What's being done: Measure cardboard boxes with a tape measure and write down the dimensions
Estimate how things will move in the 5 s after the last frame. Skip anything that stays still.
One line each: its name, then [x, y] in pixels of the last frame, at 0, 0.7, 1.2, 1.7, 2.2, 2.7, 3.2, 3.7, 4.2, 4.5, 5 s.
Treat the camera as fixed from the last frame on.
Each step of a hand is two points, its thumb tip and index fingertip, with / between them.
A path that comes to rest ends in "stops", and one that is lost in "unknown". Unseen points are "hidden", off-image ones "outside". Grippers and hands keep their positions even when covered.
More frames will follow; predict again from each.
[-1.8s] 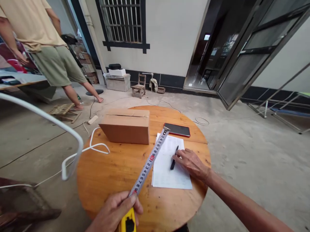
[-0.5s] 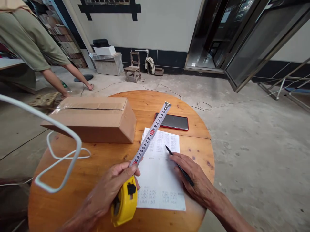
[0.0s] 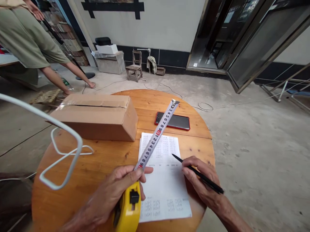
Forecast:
yellow tape measure: [129, 205] [136, 194] [140, 195] stops
black pen: [199, 174] [197, 175] [186, 167] stops
left hand: [144, 168]/[147, 177] [151, 160]/[151, 173] [154, 162]/[155, 175] stops
right hand: [184, 169]/[181, 166] [178, 166]/[177, 166] [171, 160]/[167, 161] stops

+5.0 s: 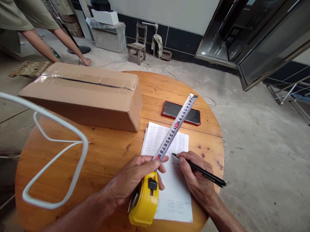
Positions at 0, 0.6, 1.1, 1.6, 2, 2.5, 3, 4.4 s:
yellow tape measure: [145, 197] [145, 197] [146, 197] [145, 197] [145, 197] [145, 197] [146, 197] [136, 214]
black pen: [199, 170] [198, 170] [203, 170] [201, 169] [206, 169] [202, 168] [202, 169] [174, 166]
left hand: [162, 160]/[164, 174] [162, 160]/[165, 173] [162, 160]/[164, 173] [162, 160]/[164, 174] [162, 160]/[164, 173] [163, 160]/[164, 173] [162, 160]/[164, 174] [153, 162]/[156, 181]
right hand: [182, 158]/[177, 158] [181, 158]/[176, 159] [185, 158]/[180, 159] [183, 158]/[178, 159] [186, 158]/[181, 158] [184, 157]/[180, 158] [185, 158]/[180, 159] [177, 154]/[167, 145]

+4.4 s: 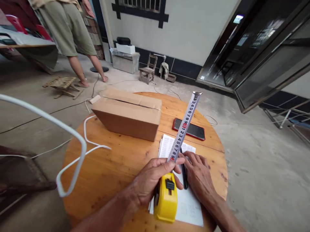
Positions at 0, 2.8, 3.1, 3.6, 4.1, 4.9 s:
yellow tape measure: [166, 196] outside hidden hidden hidden outside
brown cardboard box: [127, 114] [108, 154] [100, 173] [102, 170] [113, 161] [127, 147]
left hand: [175, 161]/[178, 174] outside outside [14, 210]/outside outside [51, 223]/outside
right hand: [187, 163]/[178, 155] [146, 180]/[163, 121] [143, 214]/[166, 134] [144, 216]/[161, 143] [149, 186]/[159, 134] [172, 131]/[162, 134]

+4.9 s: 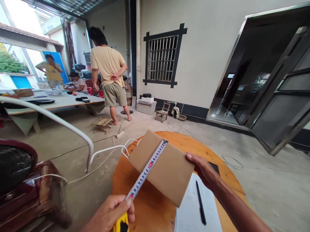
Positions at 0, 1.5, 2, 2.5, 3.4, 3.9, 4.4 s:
yellow tape measure: [122, 224] hidden hidden outside [206, 224] [202, 218] [201, 216]
black pen: [201, 202] [201, 202] [201, 202] [201, 196] [239, 204] [232, 203] [228, 203]
brown cardboard box: [161, 166] [162, 157] [154, 149] stops
right hand: [186, 155]/[181, 159] [176, 157]/[176, 143] [171, 161]/[173, 141] [204, 203]/[200, 208] [229, 204]/[225, 197] [215, 198]/[212, 197] [212, 197]/[209, 197]

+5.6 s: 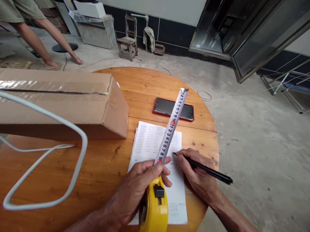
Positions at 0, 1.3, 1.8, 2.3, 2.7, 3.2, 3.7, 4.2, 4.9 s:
black pen: [203, 168] [205, 167] [203, 167] [208, 167] [204, 168] [210, 167] [208, 166] [207, 167] [220, 168]
right hand: [182, 156]/[176, 156] [183, 155]/[178, 156] [181, 156]/[177, 157] [184, 156]/[180, 158] [183, 156]/[178, 157] [186, 155]/[182, 157] [185, 155]/[181, 156] [185, 155]/[181, 157] [192, 154]/[188, 155]

